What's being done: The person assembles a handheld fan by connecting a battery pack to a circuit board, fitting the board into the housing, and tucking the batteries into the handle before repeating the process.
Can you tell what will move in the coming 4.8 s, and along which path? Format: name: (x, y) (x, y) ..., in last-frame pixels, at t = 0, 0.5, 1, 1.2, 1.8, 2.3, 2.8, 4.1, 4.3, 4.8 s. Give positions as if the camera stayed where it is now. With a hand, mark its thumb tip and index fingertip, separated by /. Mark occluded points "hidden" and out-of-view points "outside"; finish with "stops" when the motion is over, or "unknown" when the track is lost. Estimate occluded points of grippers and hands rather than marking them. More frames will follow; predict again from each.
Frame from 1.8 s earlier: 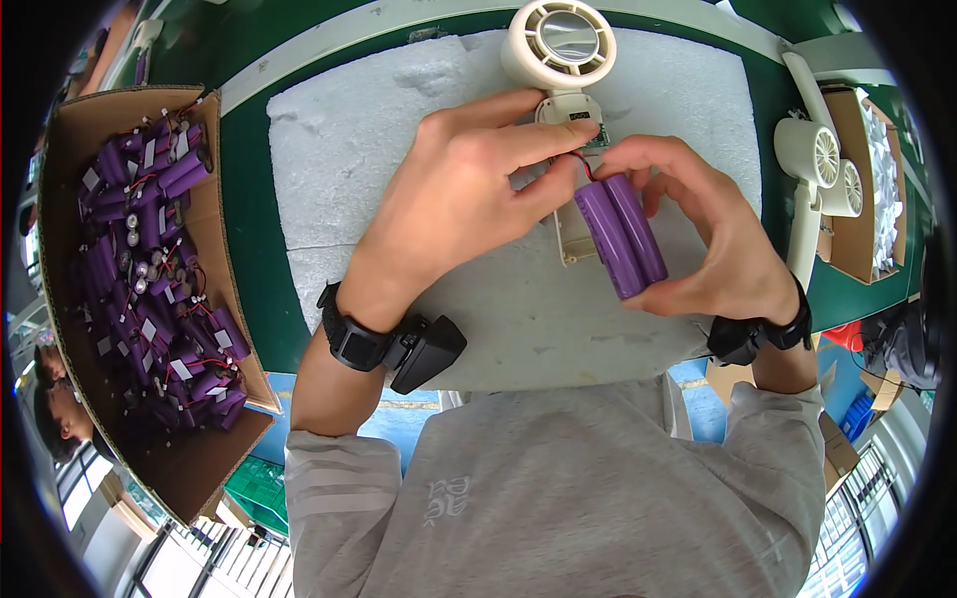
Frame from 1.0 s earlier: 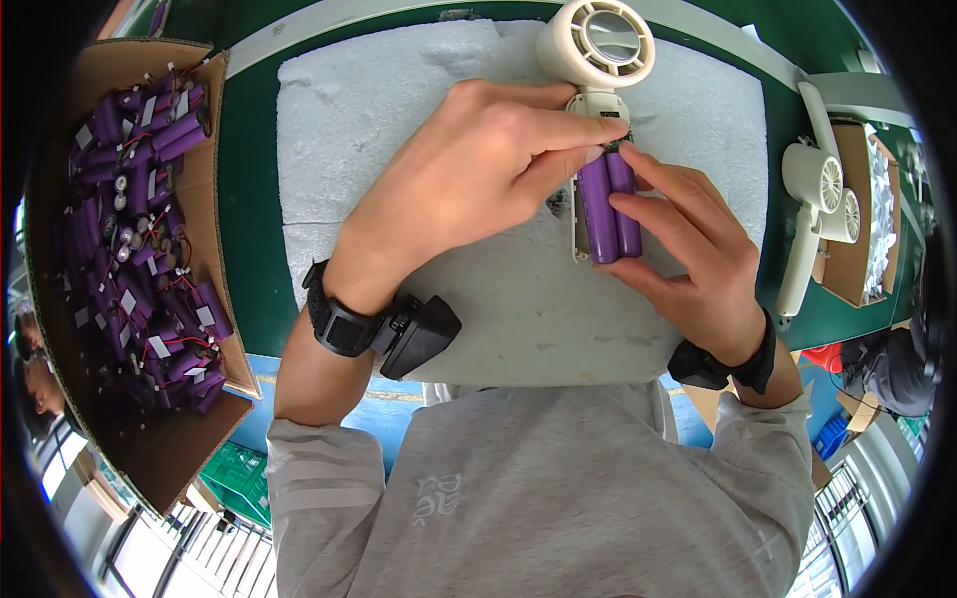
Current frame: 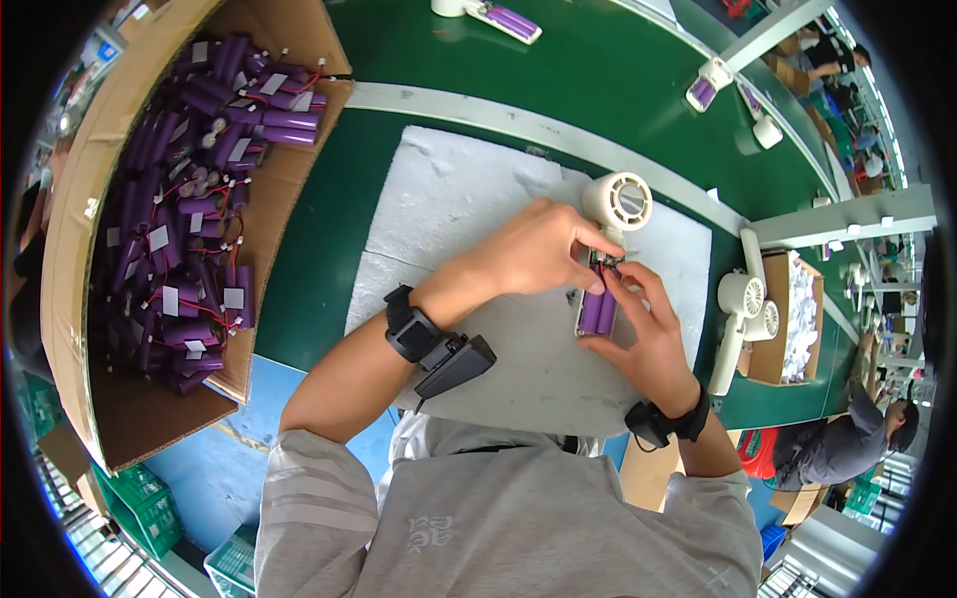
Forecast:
cream handheld fan housing: (607, 247) (759, 171) stops
purple two-cell battery pack: (597, 305) (665, 114) stops
cream handheld fan housing: (734, 321) (734, 321) (752, 313) (708, 269) (632, 256) (660, 257) (660, 257) (648, 245) (640, 261) (640, 261)
purple two-cell battery pack: hidden hidden hidden hidden (260, 93) (670, 243) (661, 284) (649, 298) (670, 285) (649, 288)
small green circuit board: hidden hidden hidden (678, 305) (597, 265) (597, 265) (589, 258) (603, 257) (600, 256) (585, 254)
left hand: (591, 290)/(614, 253) (575, 225)/(586, 195) (580, 219)/(589, 197) (523, 153)/(512, 108) (273, 90)/(262, 73) (636, 210)/(637, 190) (616, 284)/(618, 253) (603, 273)/(622, 268) (603, 277)/(615, 264) (615, 272)/(604, 265)
right hand: (590, 342)/(604, 278) (720, 272)/(744, 240) (744, 336)/(777, 293) (718, 293)/(743, 242) (650, 269)/(663, 228) (666, 271)/(723, 230) (634, 279)/(659, 270) (621, 287)/(635, 269) (642, 271)/(650, 253) (622, 271)/(622, 249)

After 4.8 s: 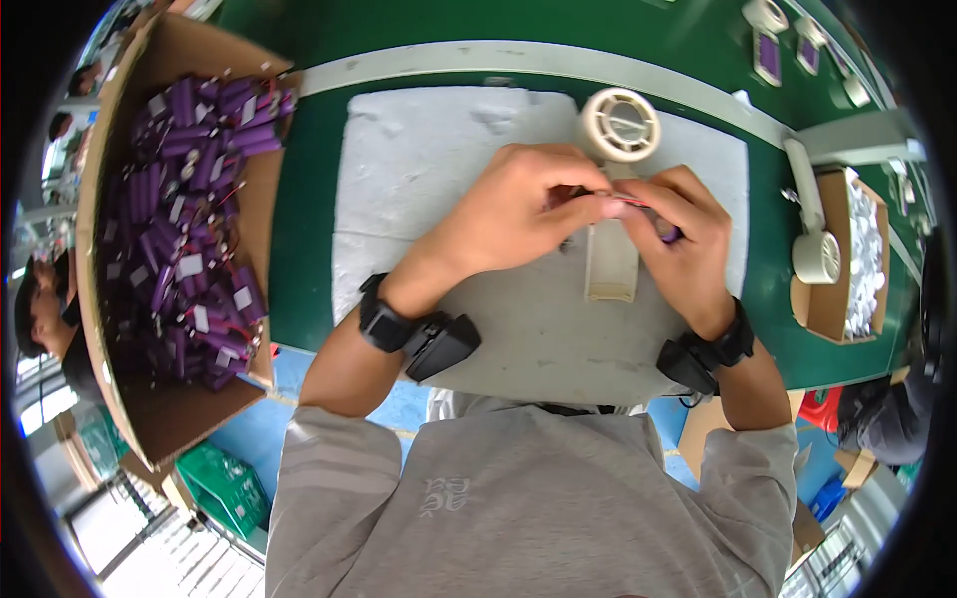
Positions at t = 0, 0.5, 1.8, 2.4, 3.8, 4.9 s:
cream handheld fan housing: (616, 176) (616, 176) (616, 176) (616, 176) (630, 185) (628, 192)
purple two-cell battery pack: (668, 230) (712, 259) (679, 231) (673, 230) (686, 229) (685, 250)
small green circuit board: (580, 193) (625, 200) (630, 196) (643, 200) (638, 198) (637, 206)
left hand: (615, 213)/(602, 205) (649, 240)/(636, 226) (608, 214)/(642, 182) (606, 205)/(625, 186) (614, 217)/(624, 187) (616, 202)/(645, 190)
right hand: (633, 209)/(627, 182) (671, 224)/(667, 213) (637, 213)/(650, 198) (633, 211)/(648, 177) (650, 207)/(652, 185) (652, 250)/(650, 217)

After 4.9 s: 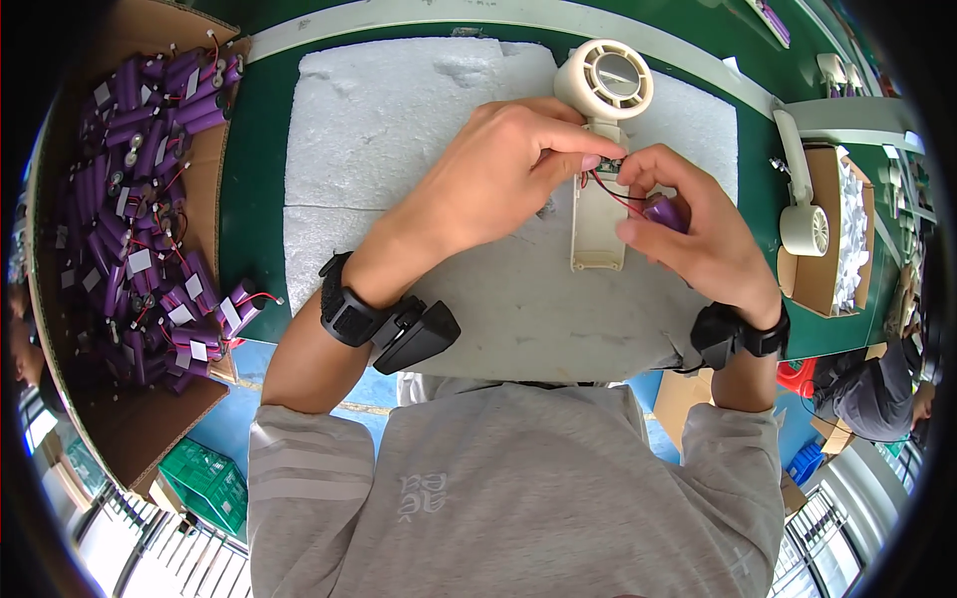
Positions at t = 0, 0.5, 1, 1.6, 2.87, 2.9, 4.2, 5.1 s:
cream handheld fan housing: (603, 147) (574, 104) (574, 127) (558, 115) (551, 116) (551, 118) (586, 129) (595, 121)
purple two-cell battery pack: (665, 214) (636, 168) (616, 182) (597, 157) (610, 196) (608, 201) (594, 216) (595, 197)
small green circuit board: (606, 164) (585, 105) (587, 128) (582, 117) (591, 119) (589, 119) (585, 143) (584, 136)
left hand: (582, 161)/(615, 146) (560, 123)/(599, 100) (559, 145)/(597, 115) (559, 132)/(595, 107) (562, 137)/(592, 101) (560, 137)/(590, 102) (559, 150)/(592, 124) (573, 183)/(596, 131)
right hand: (627, 215)/(622, 177) (666, 180)/(665, 151) (649, 193)/(657, 181) (655, 184)/(661, 172) (633, 190)/(624, 125) (634, 201)/(620, 129) (597, 259)/(585, 182) (583, 239)/(600, 174)

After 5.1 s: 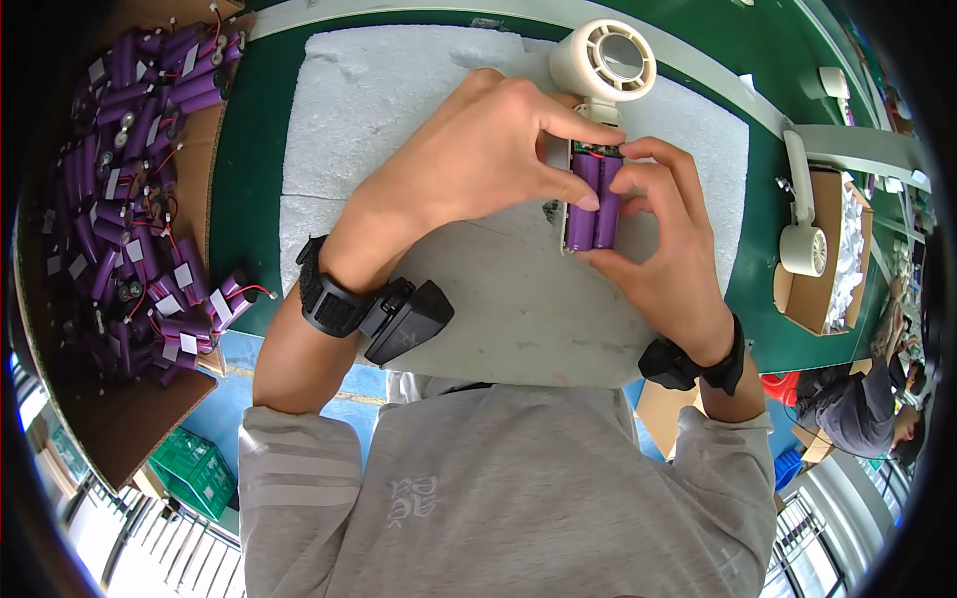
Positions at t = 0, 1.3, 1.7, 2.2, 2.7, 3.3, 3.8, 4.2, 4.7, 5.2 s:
cream handheld fan housing: (597, 126) outside stops
purple two-cell battery pack: (592, 202) outside stops
cream handheld fan housing: hidden outside outside outside outside (590, 143) (625, 154) (626, 168) stops
purple two-cell battery pack: (224, 303) (224, 303) (236, 304) (697, 171) (647, 130) (721, 168) (674, 172) (655, 216) (638, 220) (643, 215)
small green circuit board: hidden hidden hidden hidden hidden (597, 229) (583, 161) (586, 175) (581, 178) (585, 171)
left hand: (583, 196)/(608, 145) (410, 217)/(425, 145) (239, 328)/(229, 280) (701, 42)/outside unknown
right hand: (586, 251)/(610, 189) (671, 155)/(691, 111) (662, 173)/(663, 151) (694, 166)/(672, 151) (661, 142)/(650, 137) (738, 151)/(705, 141) (635, 173)/(669, 166) (616, 198)/(646, 192) (604, 210)/(621, 195) (606, 206)/(632, 187)

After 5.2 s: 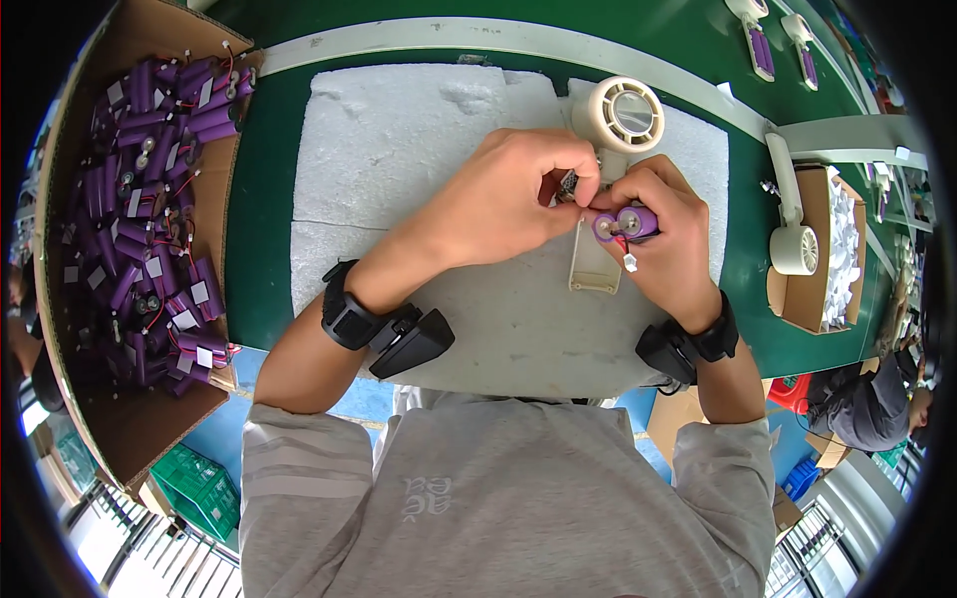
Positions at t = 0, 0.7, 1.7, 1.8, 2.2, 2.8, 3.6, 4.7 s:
cream handheld fan housing: (609, 172) (609, 172) (609, 172) (609, 172) (609, 172) (609, 172) (609, 172) (591, 186)
purple two-cell battery pack: (627, 224) hidden (643, 234) (646, 232) (648, 232) (627, 247) stops
small green circuit board: (567, 185) (569, 190) (573, 181) (577, 181) (583, 184) (601, 187) (613, 190) (594, 200)
left hand: (576, 210)/(577, 199) (587, 218)/(589, 206) (570, 214)/(600, 176) (570, 213)/(600, 175) (573, 212)/(599, 176) (569, 195)/(604, 165) (571, 206)/(595, 188) (568, 219)/(581, 187)
right hand: (591, 218)/(612, 198) (616, 213)/(626, 228) (596, 218)/(597, 209) (598, 218)/(599, 209) (602, 217)/(603, 209) (599, 200)/(614, 172) (601, 198)/(612, 168) (608, 206)/(607, 183)

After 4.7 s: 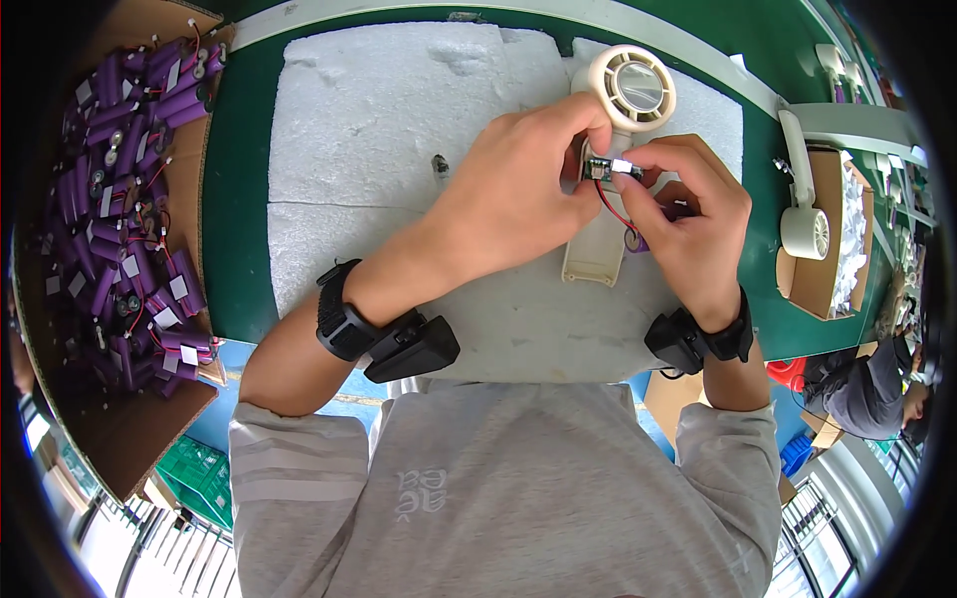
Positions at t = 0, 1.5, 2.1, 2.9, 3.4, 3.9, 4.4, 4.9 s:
cream handheld fan housing: (610, 152) (600, 88) (619, 104) (603, 95) (605, 102) (595, 105) (600, 116) (597, 117)
purple two-cell battery pack: (649, 229) (659, 155) (673, 170) (657, 152) (676, 159) (650, 179) (676, 224) (604, 211)
small green circuit board: (612, 167) (601, 103) (621, 118) (604, 107) (606, 111) (598, 116) (613, 132) (612, 135)
left hand: (581, 188)/(597, 153) (575, 121)/(622, 96) (591, 135)/(637, 109) (576, 117)/(615, 90) (581, 122)/(617, 94) (575, 130)/(615, 102) (588, 152)/(619, 117) (581, 140)/(613, 115)
right hand: (626, 176)/(627, 150) (684, 185)/(700, 172) (700, 205)/(710, 201) (695, 182)/(694, 174) (851, 134)/(851, 124) (644, 196)/(633, 141) (699, 309)/(645, 163) (615, 277)/(610, 165)

